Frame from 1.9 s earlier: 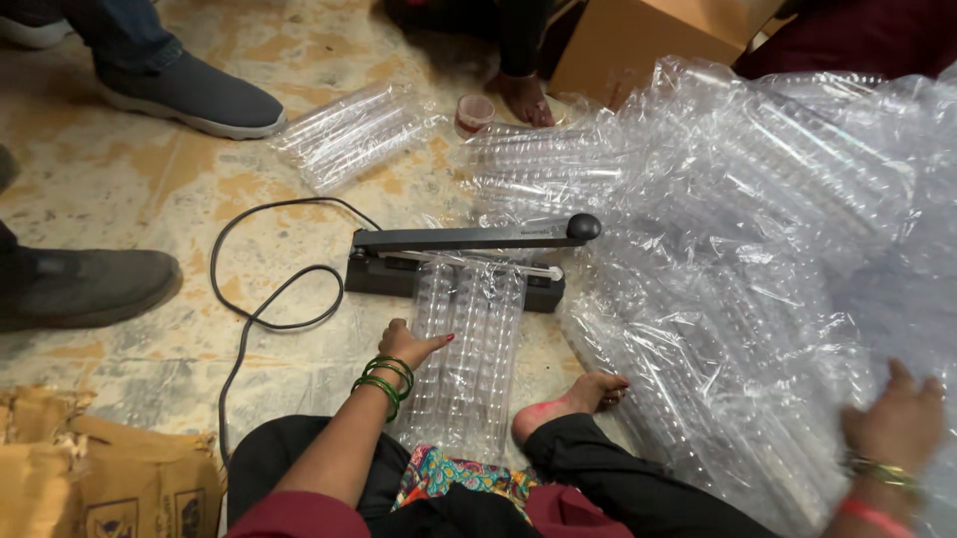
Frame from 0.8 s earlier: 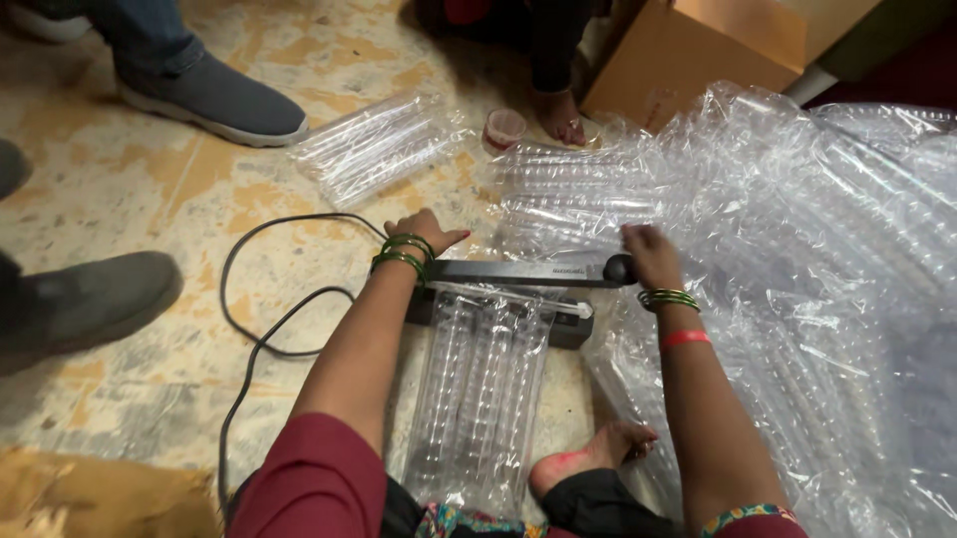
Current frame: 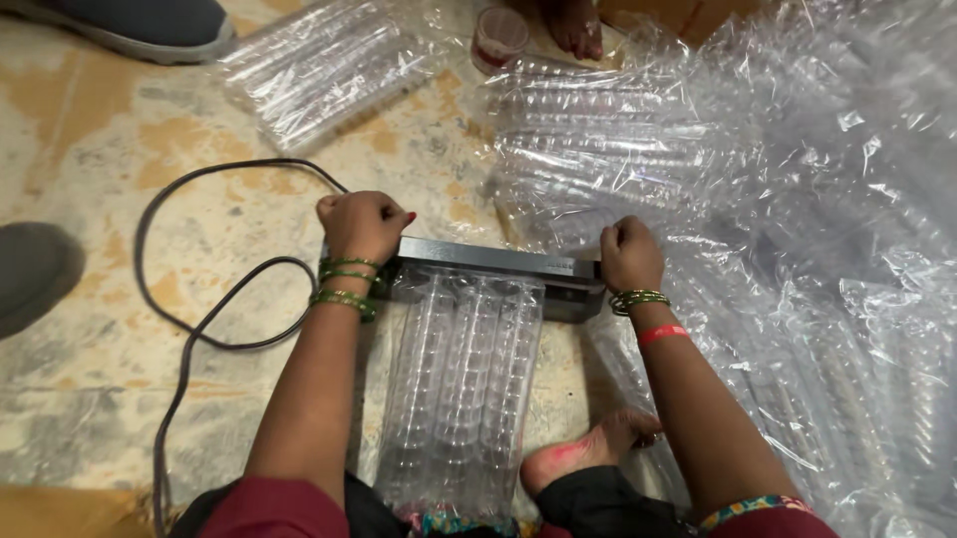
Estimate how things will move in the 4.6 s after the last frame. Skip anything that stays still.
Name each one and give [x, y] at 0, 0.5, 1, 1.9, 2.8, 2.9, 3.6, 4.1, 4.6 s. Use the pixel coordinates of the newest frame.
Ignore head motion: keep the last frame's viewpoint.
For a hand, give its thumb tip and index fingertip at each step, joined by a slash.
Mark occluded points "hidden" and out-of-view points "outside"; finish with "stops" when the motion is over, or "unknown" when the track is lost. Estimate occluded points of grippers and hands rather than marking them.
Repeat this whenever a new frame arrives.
black heat sealer with lever: [471, 271] [468, 272] [467, 273] [468, 251] stops
clear bag of stacked plastic cups: [461, 386] [461, 386] [461, 386] [455, 387] [504, 300] [504, 231] [375, 37] [339, 52] [339, 52]
left hand: [414, 214]/[399, 222] [409, 216]/[394, 223] [403, 213]/[389, 221] [411, 346]/[372, 319] [448, 384]/[413, 321] [429, 343]/[390, 302] [457, 352]/[448, 343] [423, 347]/[416, 338] [553, 420]/[546, 385]
right hand: [607, 228]/[616, 234] [603, 228]/[621, 238] [606, 229]/[625, 240] [613, 191]/[642, 196] [534, 398]/[544, 334] [548, 350]/[552, 293] [363, 20]/[383, 41] [510, 375]/[487, 352] [885, 492]/[938, 458]

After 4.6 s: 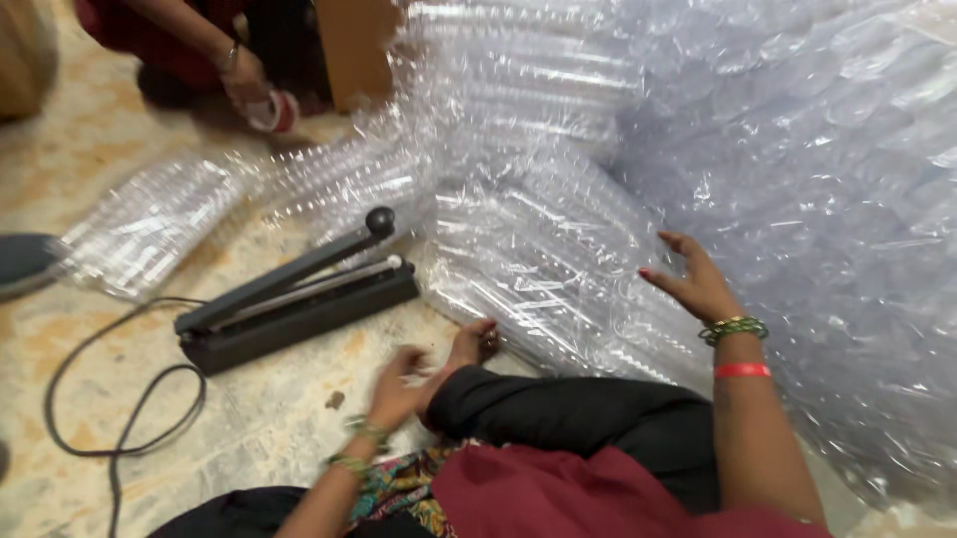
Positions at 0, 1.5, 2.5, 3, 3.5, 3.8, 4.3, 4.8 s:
black heat sealer with lever: [296, 299] [296, 299] [296, 299] [296, 299] [296, 299] [296, 299] [296, 299] [339, 307]
clear bag of stacked plastic cups: hidden [241, 383] [452, 345] [431, 352] [446, 359] [351, 375] [324, 379] [336, 389]
left hand: [441, 374]/[426, 355] [200, 346]/[173, 340] [404, 203]/[388, 204] [377, 237]/[369, 245] [370, 245]/[358, 251] [259, 278]/[247, 286] [272, 271]/[264, 278] [271, 301]/[259, 307]
right hand: [643, 274]/[663, 235] [383, 233]/[376, 256] [482, 394]/[473, 393] [478, 377]/[476, 377] [490, 364]/[483, 365] [396, 388]/[395, 387] [436, 206]/[443, 202] [420, 229]/[432, 244]

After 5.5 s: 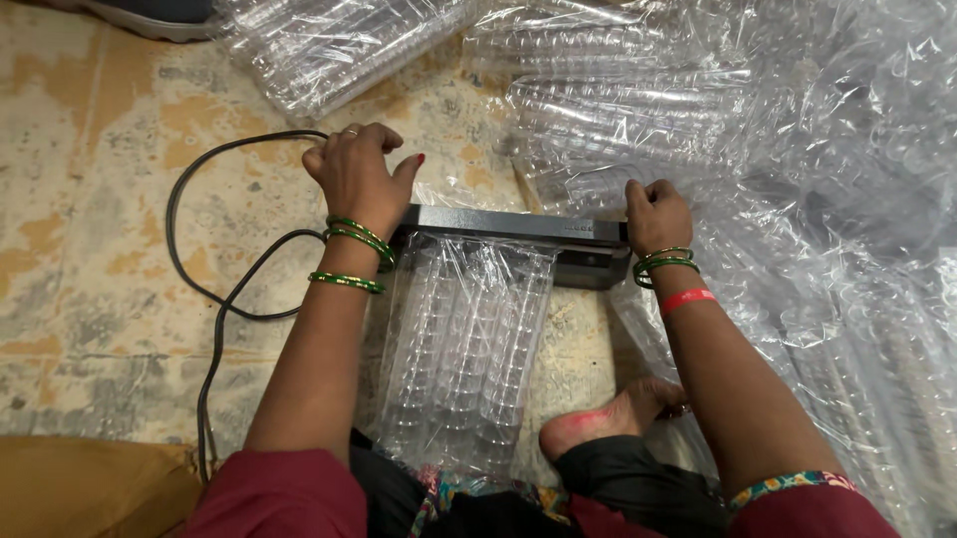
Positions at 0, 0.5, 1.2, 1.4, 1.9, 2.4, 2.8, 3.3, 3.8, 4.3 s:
clear bag of stacked plastic cups: [464, 351] [464, 349] [478, 326] [483, 320] [520, 294] outside outside [371, 41] stops
left hand: [418, 160]/[395, 148] [447, 379]/[378, 320] [454, 303]/[433, 285] [468, 319]/[447, 289] [460, 336]/[433, 279] [489, 291]/[472, 285] [494, 305]/[488, 292] [439, 299]/[430, 290] [488, 354]/[481, 338] [547, 340]/[535, 305]
right hand: [632, 184]/[639, 205] [626, 173]/[637, 190] [654, 208]/[675, 208] [508, 345]/[510, 334] [575, 362]/[575, 306] outside outside [633, 369]/[622, 312] [913, 346]/outside outside

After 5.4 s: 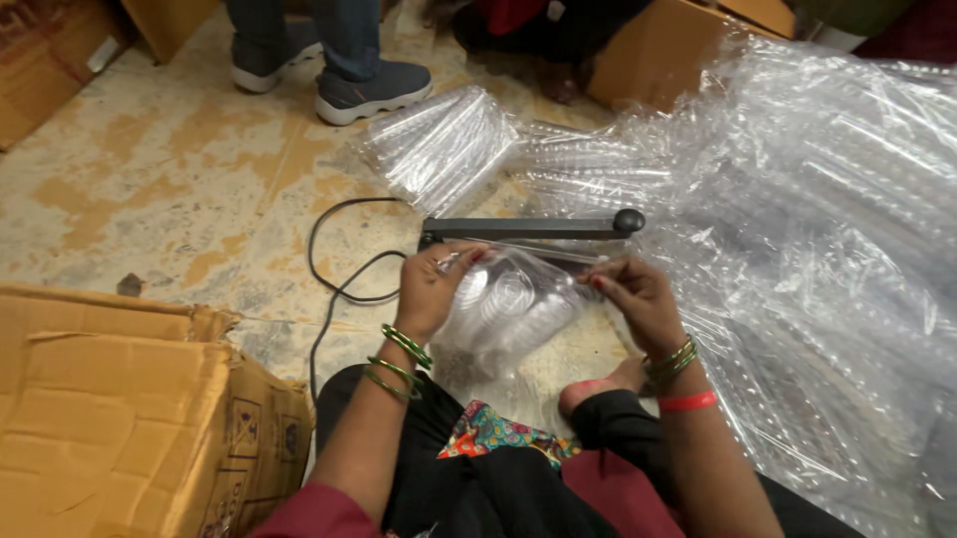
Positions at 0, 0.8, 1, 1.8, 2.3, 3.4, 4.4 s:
black heat sealer with lever: [523, 242] [523, 242] [523, 242] [523, 242] [523, 242] [528, 271] [521, 264]
clear bag of stacked plastic cups: [505, 311] [530, 349] [524, 348] [621, 361] [524, 348] [504, 344] [504, 344]
left hand: [476, 257]/[483, 251] [467, 295]/[470, 290] [473, 287]/[474, 281] [633, 228]/[623, 228] [492, 228]/[481, 227] [465, 239]/[455, 240] [463, 221]/[453, 221]
right hand: [596, 283]/[596, 279] [625, 313]/[643, 292] [530, 383]/[544, 344] [630, 393]/[626, 387] [542, 373]/[529, 366] [626, 255]/[628, 264] [630, 252]/[635, 256]

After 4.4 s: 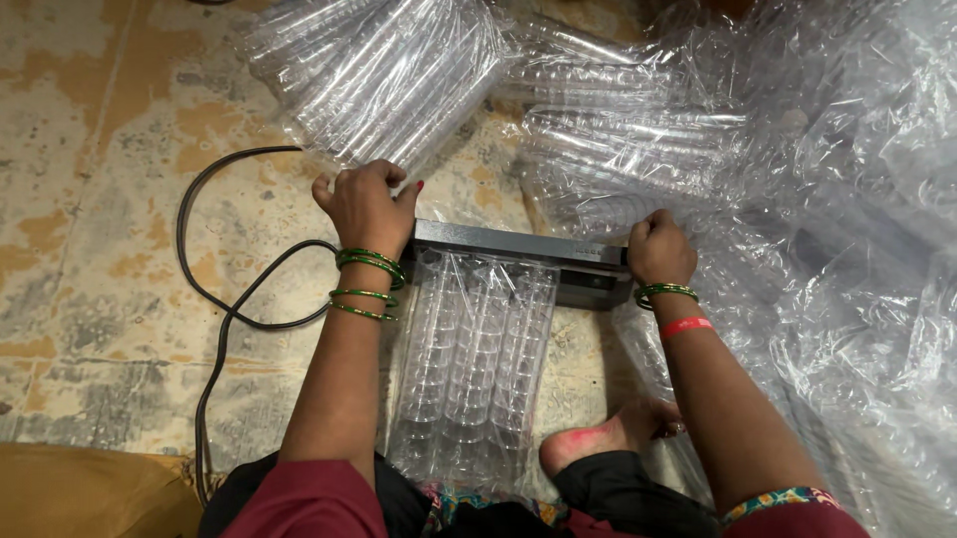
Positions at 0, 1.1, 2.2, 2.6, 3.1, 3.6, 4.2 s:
clear bag of stacked plastic cups: [471, 371] [473, 334] [388, 83] [401, 88] stops
clear bag of stacked plastic cups: hidden hidden hidden hidden [734, 272] [731, 301] [747, 285]
left hand: [417, 184]/[402, 184] [456, 360]/[403, 341] [472, 311]/[474, 315] [446, 321]/[442, 318] [483, 399]/[471, 386] [649, 278]/[630, 277] [697, 288]/[676, 249]
right hand: [643, 223]/[647, 225] [570, 295]/[605, 287] [407, 29]/[434, 14] [769, 305]/[813, 225] [718, 276]/[719, 213] [742, 313]/[755, 256] [769, 335]/[816, 271]

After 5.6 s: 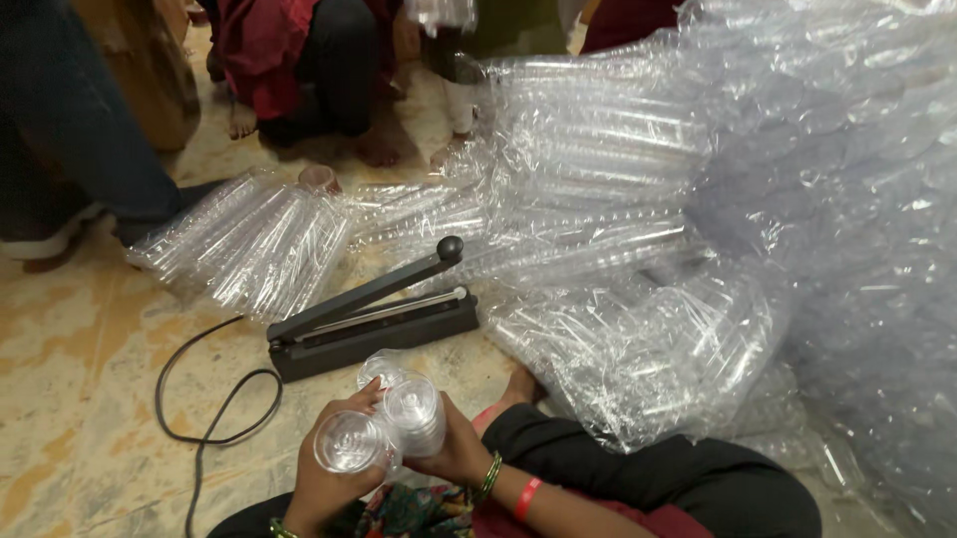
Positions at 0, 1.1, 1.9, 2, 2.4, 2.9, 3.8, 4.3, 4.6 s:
clear bag of stacked plastic cups: [383, 421] [398, 416] [401, 416] [401, 421] [396, 411] [391, 400] [397, 424] [385, 437] [385, 417]
left hand: [386, 459]/[372, 411] [369, 422]/[370, 385] [324, 424]/[323, 409] [306, 409]/[315, 396] [305, 380]/[315, 371] [271, 390]/[308, 362] [365, 406]/[341, 390] [352, 401]/[325, 398] [296, 407]/[303, 398]
right hand: [397, 461]/[414, 388] [412, 420]/[387, 331] [444, 349]/[457, 337] [442, 349]/[449, 341] [465, 377]/[471, 356] [436, 387]/[434, 331] [449, 405]/[425, 365] [395, 412]/[392, 382] [447, 285]/[437, 270]

